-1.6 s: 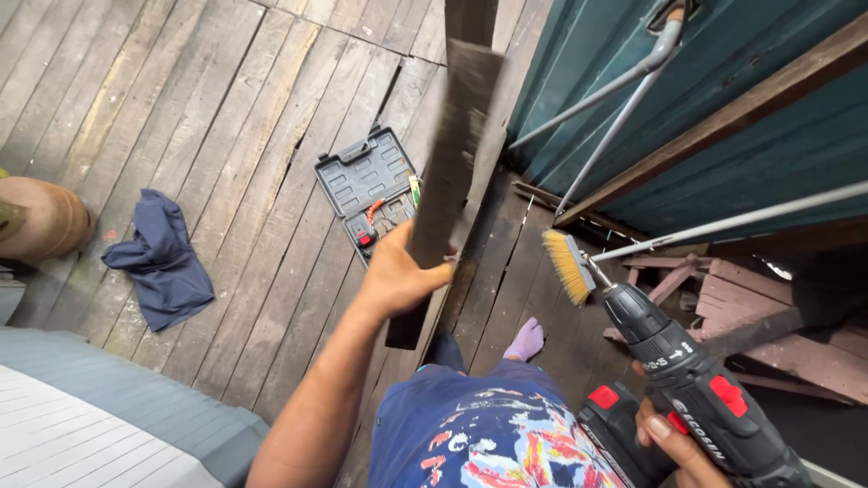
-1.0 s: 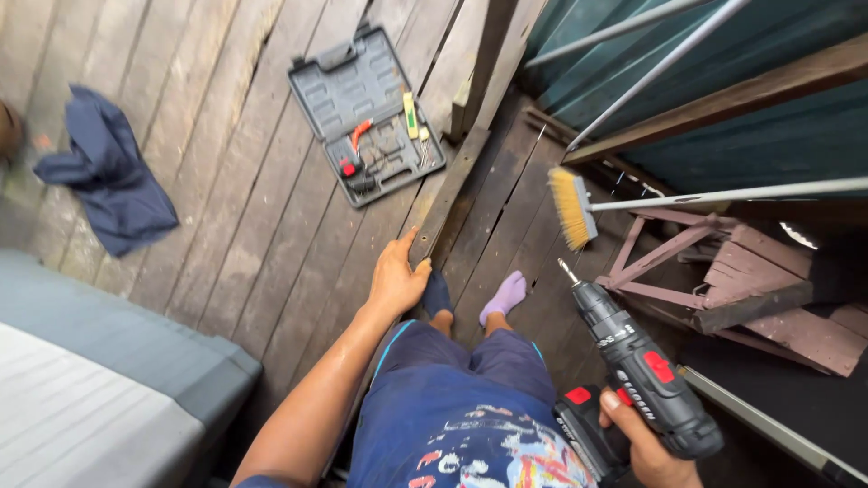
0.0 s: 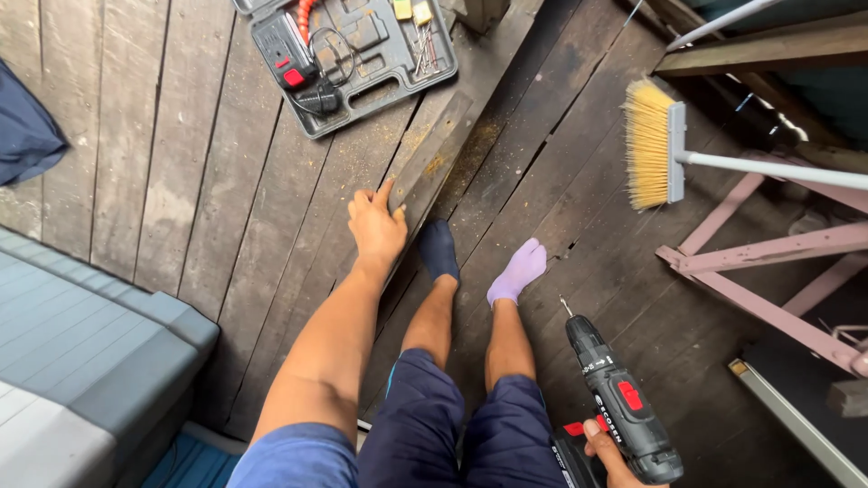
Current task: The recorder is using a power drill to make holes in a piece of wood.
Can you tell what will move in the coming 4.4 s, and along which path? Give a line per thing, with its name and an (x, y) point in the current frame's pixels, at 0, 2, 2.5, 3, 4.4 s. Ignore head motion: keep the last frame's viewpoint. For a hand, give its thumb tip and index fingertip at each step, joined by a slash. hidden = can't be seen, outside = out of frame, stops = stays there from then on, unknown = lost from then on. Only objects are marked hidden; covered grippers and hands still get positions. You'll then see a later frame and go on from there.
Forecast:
black and red cordless drill: (620, 404) hidden hidden outside outside
dark wooden plank: (400, 187) (568, 121) (586, 177) (679, 407) outside
left hand: (401, 212)/(390, 182) (588, 116)/(546, 110) (585, 225)/(586, 185) outside/(626, 389) outside

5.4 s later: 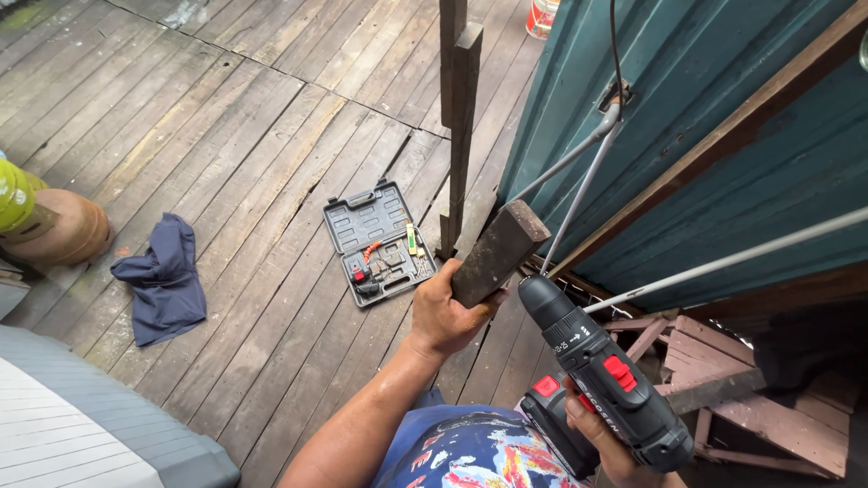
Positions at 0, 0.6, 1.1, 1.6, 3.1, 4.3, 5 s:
black and red cordless drill: (604, 377) (618, 387) (601, 370) (591, 373) (592, 367) (574, 363) (565, 366)
dark wooden plank: (477, 278) (484, 287) (480, 281) (476, 284) (485, 294) (440, 295) (451, 307)
left hand: (506, 297)/(478, 278) (512, 308)/(484, 287) (508, 302)/(481, 283) (503, 301)/(472, 286) (510, 312)/(484, 296) (417, 249)/(452, 278) (429, 270)/(457, 297)
right hand: (576, 406)/(571, 379) (586, 415)/(588, 389) (573, 401)/(573, 380) (567, 404)/(569, 391) (569, 396)/(566, 379) (552, 400)/(554, 384) (547, 400)/(547, 388)

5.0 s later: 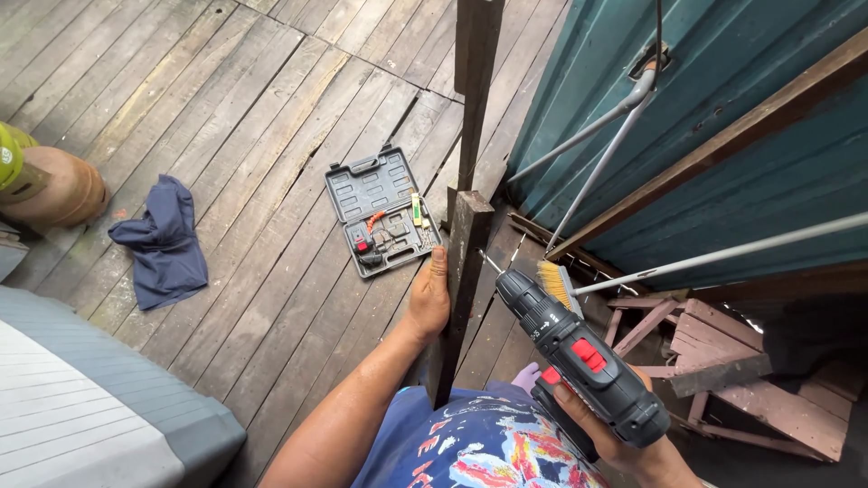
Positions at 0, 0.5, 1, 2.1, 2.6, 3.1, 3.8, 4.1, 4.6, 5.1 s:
black and red cordless drill: (579, 359) (587, 365) (597, 374) (586, 369) (583, 371) (589, 376) (591, 378) (598, 386) (587, 378) (603, 384)
dark wooden plank: (458, 291) (465, 299) (482, 312) stops
left hand: (436, 252)/(464, 280) (449, 268)/(455, 297) (470, 287)/(472, 311) (462, 285)/(463, 313) (490, 333)/(485, 310) (489, 330)/(484, 307) (490, 329)/(480, 312) (491, 327)/(476, 311) (494, 342)/(491, 320) (493, 330)/(480, 312)
right hand: (559, 393)/(559, 380) (566, 402)/(569, 391) (574, 409)/(576, 391) (567, 406)/(569, 392) (562, 405)/(564, 395) (570, 412)/(571, 401) (570, 415)/(570, 401) (578, 424)/(581, 411) (568, 418)/(569, 408) (584, 427)/(583, 410)

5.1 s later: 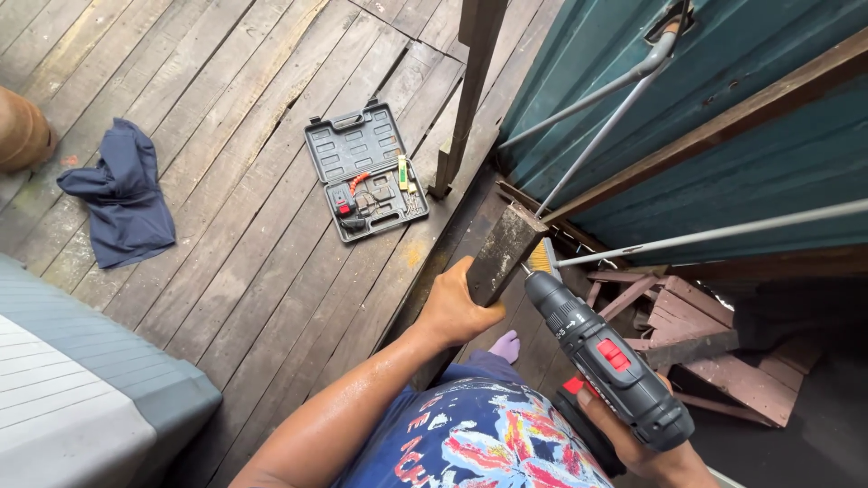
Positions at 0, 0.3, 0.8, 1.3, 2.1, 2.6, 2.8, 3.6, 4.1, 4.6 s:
black and red cordless drill: (606, 359) (593, 345) (598, 354) (590, 344) (639, 375) (582, 365) (587, 370) (590, 372) (584, 370) (591, 381)
dark wooden plank: (483, 285) (485, 284) (477, 277) (484, 283) (460, 269) (476, 250) (490, 229) (528, 245) (532, 239) (538, 248)
left hand: (498, 303)/(483, 284) (500, 307)/(489, 284) (493, 299)/(483, 278) (497, 303)/(492, 281) (468, 313)/(466, 284) (475, 320)/(468, 294) (485, 308)/(476, 284) (495, 324)/(486, 293) stops
right hand: (585, 401)/(585, 384) (572, 386)/(573, 371) (576, 391)/(576, 376) (570, 383)/(571, 372) (612, 409)/(617, 395) (571, 403)/(581, 393) (572, 404)/(577, 388) (574, 401)/(580, 393) (565, 402)/(573, 391) (571, 411)/(579, 399)

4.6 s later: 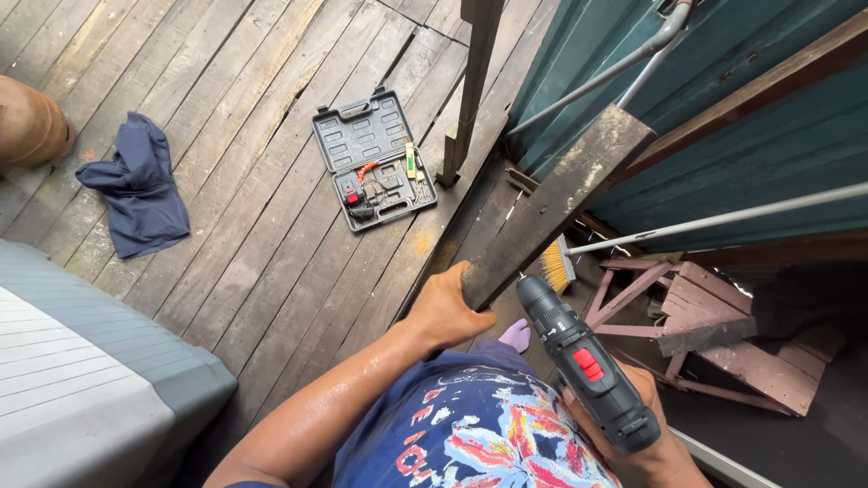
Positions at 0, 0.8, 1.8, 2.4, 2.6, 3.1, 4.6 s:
black and red cordless drill: (586, 363) (576, 349) (593, 348) (573, 362) (576, 368) (624, 398) (588, 384)
dark wooden plank: (533, 230) (534, 217) (544, 210) (539, 212) (538, 217) (443, 205) (491, 226)
left hand: (489, 310)/(482, 281) (487, 299)/(468, 257) (491, 298)/(471, 251) (480, 297)/(476, 271) (480, 299)/(474, 270) (450, 274)/(440, 241) (470, 314)/(470, 271)
right hand: (565, 393)/(573, 382) (560, 378)/(565, 364) (570, 376)/(573, 362) (559, 388)/(558, 374) (559, 396)/(562, 377) (593, 423)/(599, 404) (568, 411)/(573, 393)

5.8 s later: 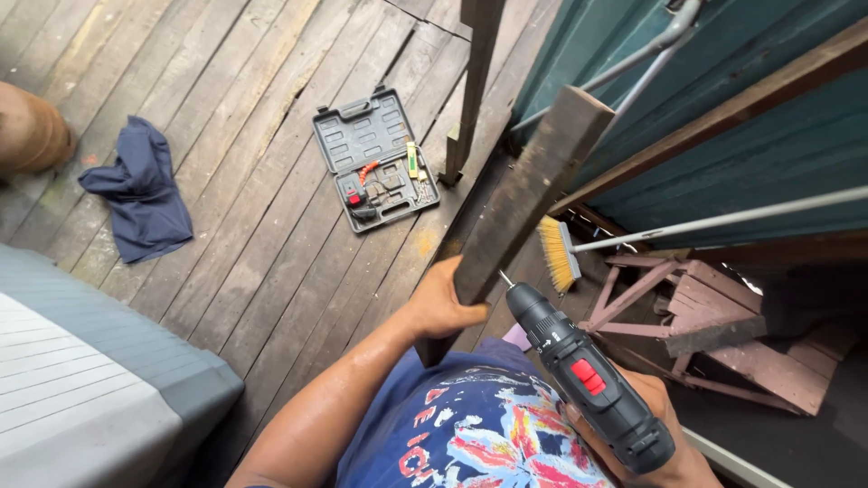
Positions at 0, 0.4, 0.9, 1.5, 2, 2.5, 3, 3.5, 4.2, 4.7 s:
black and red cordless drill: (589, 377) (630, 388) (590, 379) (586, 381) (581, 379) (588, 384) (596, 379) (581, 396) (560, 356) (589, 374)
dark wooden plank: (511, 224) (453, 216) (486, 219) (502, 236) (521, 241) (534, 235) (529, 232) (512, 234) (502, 242) (425, 239)
left hand: (483, 308)/(485, 279) (457, 295)/(454, 266) (472, 310)/(467, 282) (468, 316)/(468, 284) (477, 326)/(483, 291) (485, 331)/(496, 298) (486, 315)/(476, 287) (473, 322)/(473, 287) (468, 315)/(469, 283) (435, 273)/(431, 266)
right hand: (570, 409)/(571, 383) (594, 416)/(596, 390) (568, 413)/(572, 389) (569, 411)/(573, 388) (565, 399)/(571, 382) (571, 410)/(574, 390) (575, 405)/(576, 386) (568, 418)/(562, 391) (552, 391)/(555, 377) (566, 409)/(573, 396)

